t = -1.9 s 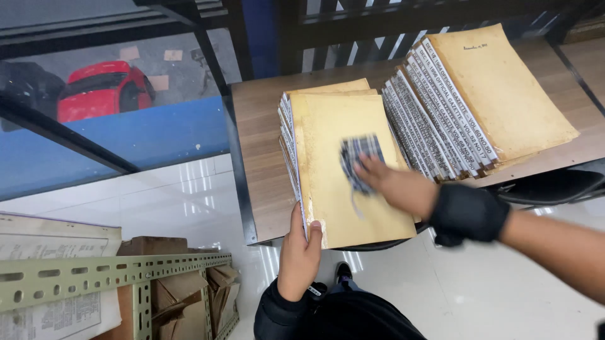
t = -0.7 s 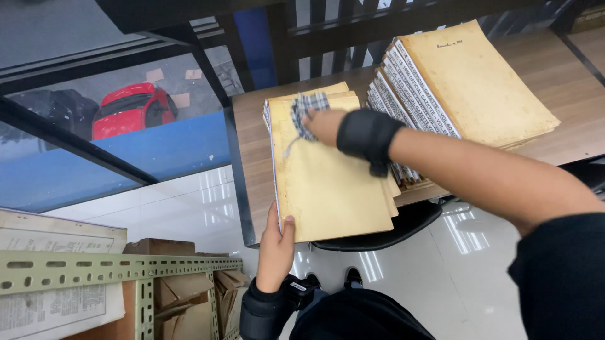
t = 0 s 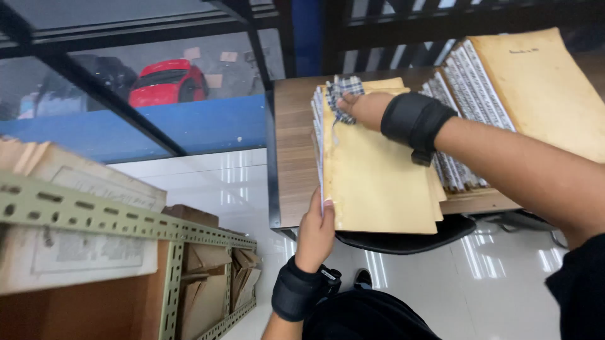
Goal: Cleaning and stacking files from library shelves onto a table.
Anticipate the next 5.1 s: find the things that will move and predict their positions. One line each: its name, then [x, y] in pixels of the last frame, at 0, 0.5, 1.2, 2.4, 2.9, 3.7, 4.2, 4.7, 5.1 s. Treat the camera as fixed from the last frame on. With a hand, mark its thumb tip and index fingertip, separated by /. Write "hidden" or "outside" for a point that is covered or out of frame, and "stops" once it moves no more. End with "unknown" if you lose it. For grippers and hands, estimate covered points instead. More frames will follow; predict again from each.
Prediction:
blue and white plaid cloth: [344, 98] [363, 230] [476, 173] [382, 93] [378, 217] [360, 216] [325, 110] [386, 238] [408, 170]
yellowed manila bound file: [376, 162] [375, 155] [399, 115] [367, 161] [359, 157] [358, 156] [364, 167] [369, 167] [349, 231]
left hand: [328, 200]/[324, 182] [339, 215]/[332, 203] [394, 220]/[371, 204] [325, 203]/[318, 192] [320, 203]/[316, 190] [318, 204]/[315, 182] [320, 206]/[319, 186] [337, 188]/[330, 173] [354, 317]/[336, 281]
right hand: [364, 111]/[339, 101] [399, 244]/[361, 233] [520, 193]/[487, 159] [401, 113]/[374, 101] [408, 238]/[373, 216] [394, 237]/[354, 216] [354, 128]/[319, 117] [435, 260]/[390, 239] [432, 196]/[411, 171]

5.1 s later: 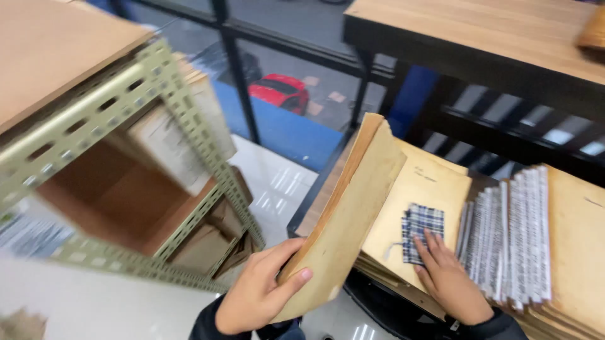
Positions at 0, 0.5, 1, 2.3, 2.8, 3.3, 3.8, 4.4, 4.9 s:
yellowed manila bound file: [342, 217] [191, 336] outside outside [5, 114] [21, 130] hidden hidden hidden
left hand: [309, 274]/[312, 247] outside outside outside outside outside outside outside/[20, 334] outside
right hand: [432, 267]/[424, 232] outside outside [36, 101]/[41, 101] [61, 101]/[67, 99] [57, 134]/[66, 125] [44, 166]/[54, 150] outside/[23, 335] outside

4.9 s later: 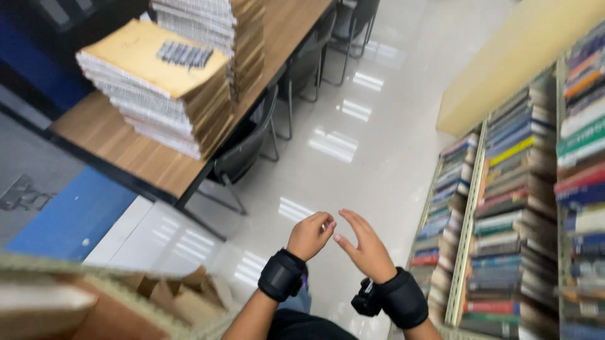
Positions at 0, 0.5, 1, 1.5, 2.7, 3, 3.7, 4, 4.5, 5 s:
blue and white plaid cloth: [184, 55] [184, 55] [181, 52] [197, 67] [157, 64] [132, 58] [108, 57] [188, 94] [104, 66] [199, 104]
yellowed manila bound file with handwritten date: [154, 59] [154, 59] [154, 59] [166, 53] [164, 55] [164, 54] [162, 54] [165, 56] [166, 56] [170, 62]
left hand: [333, 224]/[330, 221] [256, 110]/[253, 111] [160, 94]/[160, 100] [166, 89]/[162, 98] [170, 91]/[155, 95] [168, 90]/[154, 93] [171, 90]/[154, 95] [174, 95]/[156, 98] [171, 90]/[154, 93] [169, 111]/[167, 109]
right hand: [335, 239]/[341, 213] [288, 109]/[285, 91] [207, 56]/[185, 40] [214, 57]/[195, 59] [178, 60]/[157, 61] [151, 53]/[134, 57] [126, 51]/[105, 56] [203, 80]/[181, 85] [111, 60]/[105, 64] [211, 79]/[192, 91]

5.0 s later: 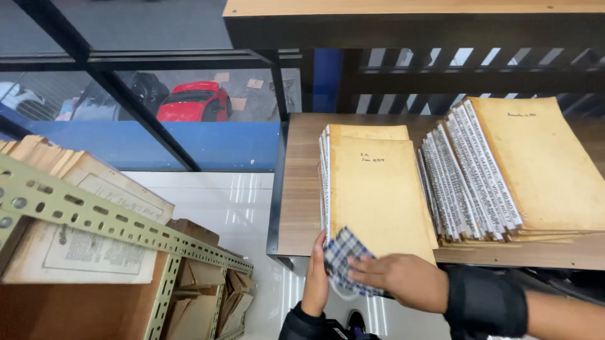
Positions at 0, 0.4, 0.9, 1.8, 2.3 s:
blue and white plaid cloth: [351, 262] [439, 229] [452, 207] [382, 140] [383, 230]
yellowed manila bound file with handwritten date: [378, 203] [362, 205] [366, 201] [365, 201] [357, 202]
left hand: [318, 246]/[327, 230] [312, 238]/[317, 230] [401, 272]/[409, 239] [333, 231]/[320, 220] [330, 232]/[318, 212]
right hand: [383, 270]/[353, 259] [484, 253]/[447, 215] [486, 235]/[461, 199] [393, 152]/[379, 143] [409, 252]/[383, 234]

